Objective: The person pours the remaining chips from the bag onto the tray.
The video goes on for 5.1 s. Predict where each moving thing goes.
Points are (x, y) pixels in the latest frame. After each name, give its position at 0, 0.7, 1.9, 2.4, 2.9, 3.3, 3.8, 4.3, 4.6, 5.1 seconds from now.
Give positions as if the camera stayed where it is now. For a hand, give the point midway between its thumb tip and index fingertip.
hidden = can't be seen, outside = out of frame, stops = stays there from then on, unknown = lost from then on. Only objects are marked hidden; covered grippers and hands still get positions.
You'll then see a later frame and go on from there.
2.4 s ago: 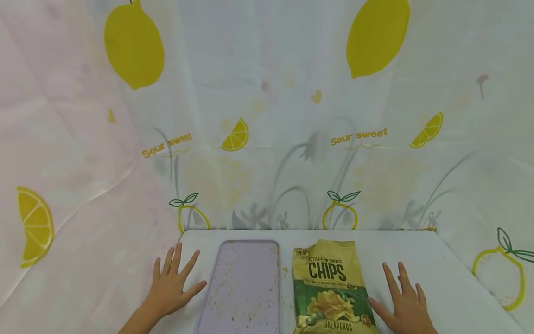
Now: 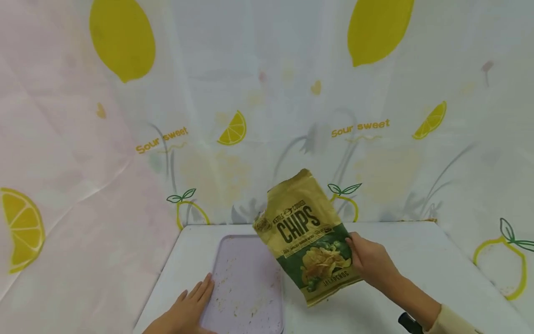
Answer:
yellow and green chip bag: (308, 238) (304, 262) (303, 265) (297, 259) (304, 244) (299, 263) (300, 262) (301, 261) (299, 249) (301, 262)
right hand: (342, 245) (328, 254) (326, 254) (328, 254) (328, 247) (321, 251) stops

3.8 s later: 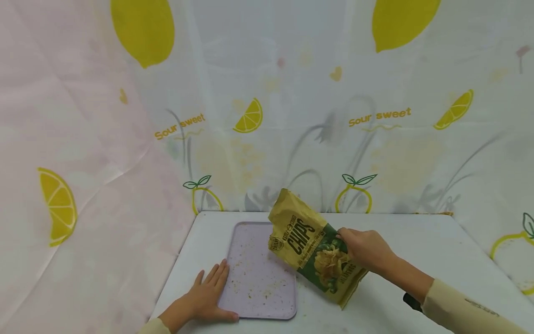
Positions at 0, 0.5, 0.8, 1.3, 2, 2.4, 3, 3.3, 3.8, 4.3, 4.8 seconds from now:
yellow and green chip bag: (315, 250) (317, 249) (315, 238) (317, 249) (314, 241) (316, 251) (314, 250) (315, 251) (309, 244) stops

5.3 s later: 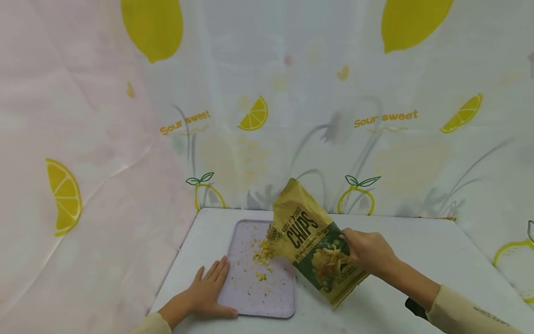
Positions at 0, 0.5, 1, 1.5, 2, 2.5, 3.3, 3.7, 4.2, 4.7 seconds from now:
yellow and green chip bag: (315, 244) (316, 245) (315, 248) (317, 253) (316, 254) (317, 255) (318, 250) (317, 255) (317, 257) (315, 253)

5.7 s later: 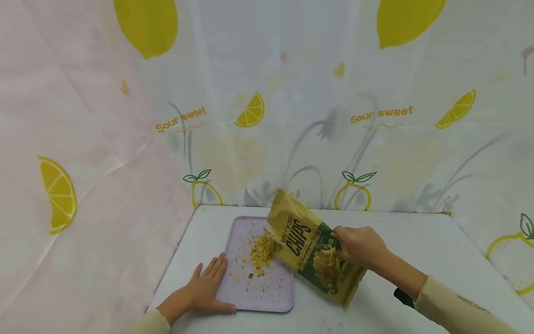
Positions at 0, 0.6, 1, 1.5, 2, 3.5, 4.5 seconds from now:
yellow and green chip bag: (313, 249) (312, 250) (311, 237) (313, 236) (315, 241) (318, 249) (316, 248)

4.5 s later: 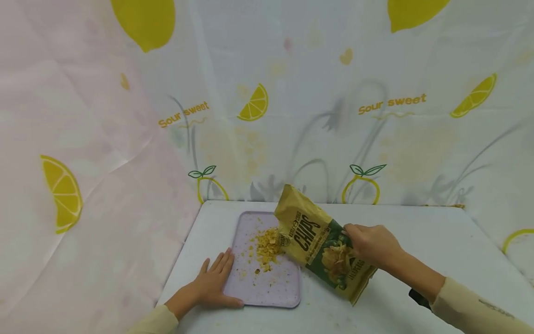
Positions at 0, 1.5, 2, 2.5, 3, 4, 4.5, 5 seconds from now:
yellow and green chip bag: (323, 245) (318, 217) (322, 241) (322, 241) (322, 238) (323, 244) (322, 238) (322, 226)
right hand: (345, 235) (346, 221) (345, 232) (345, 230) (346, 232) (347, 233) (350, 232) (352, 226)

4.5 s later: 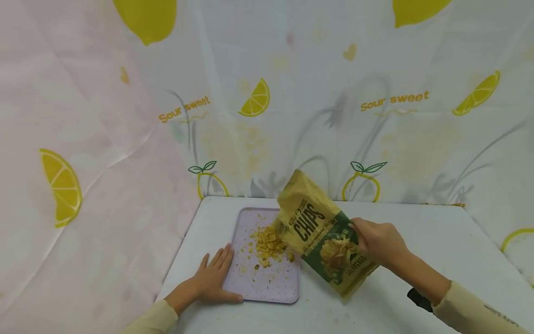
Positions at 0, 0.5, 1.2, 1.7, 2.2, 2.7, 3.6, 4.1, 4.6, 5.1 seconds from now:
yellow and green chip bag: (322, 235) (323, 223) (329, 236) (326, 236) (326, 241) (319, 220) (324, 239) (324, 239) (325, 235) (323, 225)

